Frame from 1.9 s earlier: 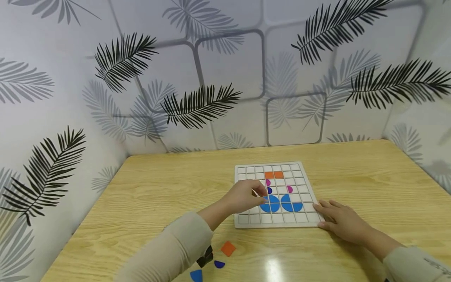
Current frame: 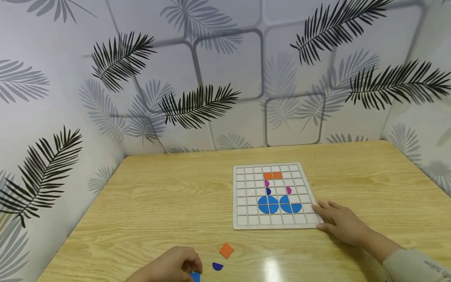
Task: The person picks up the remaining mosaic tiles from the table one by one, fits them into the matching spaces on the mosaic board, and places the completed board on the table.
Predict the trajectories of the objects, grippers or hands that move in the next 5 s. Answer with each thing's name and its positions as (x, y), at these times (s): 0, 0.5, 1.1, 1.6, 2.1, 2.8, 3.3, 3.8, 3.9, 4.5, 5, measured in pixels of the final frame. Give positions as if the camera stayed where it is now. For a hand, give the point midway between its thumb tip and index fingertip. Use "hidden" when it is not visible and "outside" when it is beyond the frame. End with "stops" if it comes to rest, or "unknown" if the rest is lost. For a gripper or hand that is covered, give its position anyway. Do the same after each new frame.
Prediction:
blue quarter-circle tile: (196, 277) (195, 276) (193, 276) (207, 260) (236, 235) (268, 213) (286, 199) (294, 198) stops
left hand: (201, 266) (201, 266) (200, 268) (214, 251) (241, 226) (267, 205) (284, 192) (290, 191) stops

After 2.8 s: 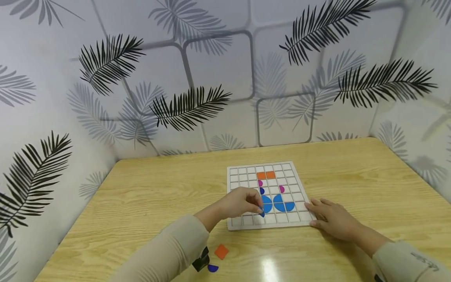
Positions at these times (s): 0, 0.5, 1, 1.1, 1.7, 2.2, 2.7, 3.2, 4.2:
blue quarter-circle tile: (261, 212) (279, 197) (286, 197) stops
left hand: (260, 204) (277, 191) (283, 189) (283, 190) (282, 190) (283, 192) (284, 192) (283, 190) (262, 202)

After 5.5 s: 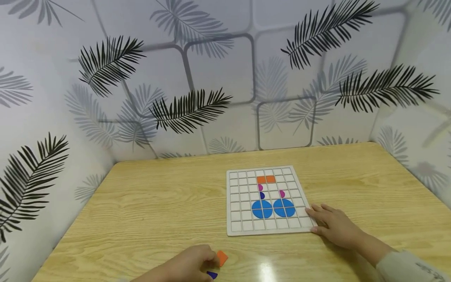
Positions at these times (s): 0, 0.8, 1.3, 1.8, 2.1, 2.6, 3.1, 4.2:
dark blue semicircle tile: (212, 275) (211, 280) (223, 265) (234, 250) (251, 231) (263, 204) (270, 191) (280, 186)
left hand: (219, 264) (214, 272) (221, 270) (236, 240) (251, 222) (263, 197) (269, 185) (278, 179)

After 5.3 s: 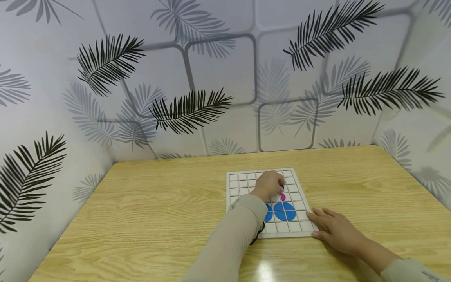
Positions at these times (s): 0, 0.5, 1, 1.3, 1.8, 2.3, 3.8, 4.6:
left hand: (281, 185) (280, 183) (277, 182) (277, 180) (273, 184) (266, 194) (222, 253) (223, 255)

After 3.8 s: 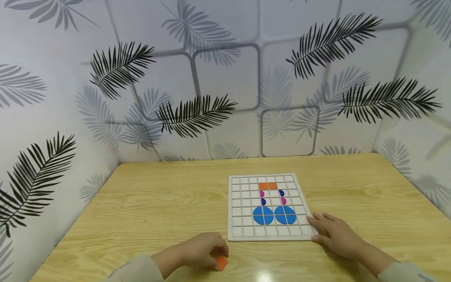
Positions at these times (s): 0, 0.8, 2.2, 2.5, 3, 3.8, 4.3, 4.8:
orange square tile: (221, 263) (221, 266) (268, 188) (274, 184) (281, 183) (282, 184) (284, 187) hidden
left hand: (224, 253) (224, 256) (264, 183) (270, 178) (276, 178) (278, 179) (279, 182) unknown

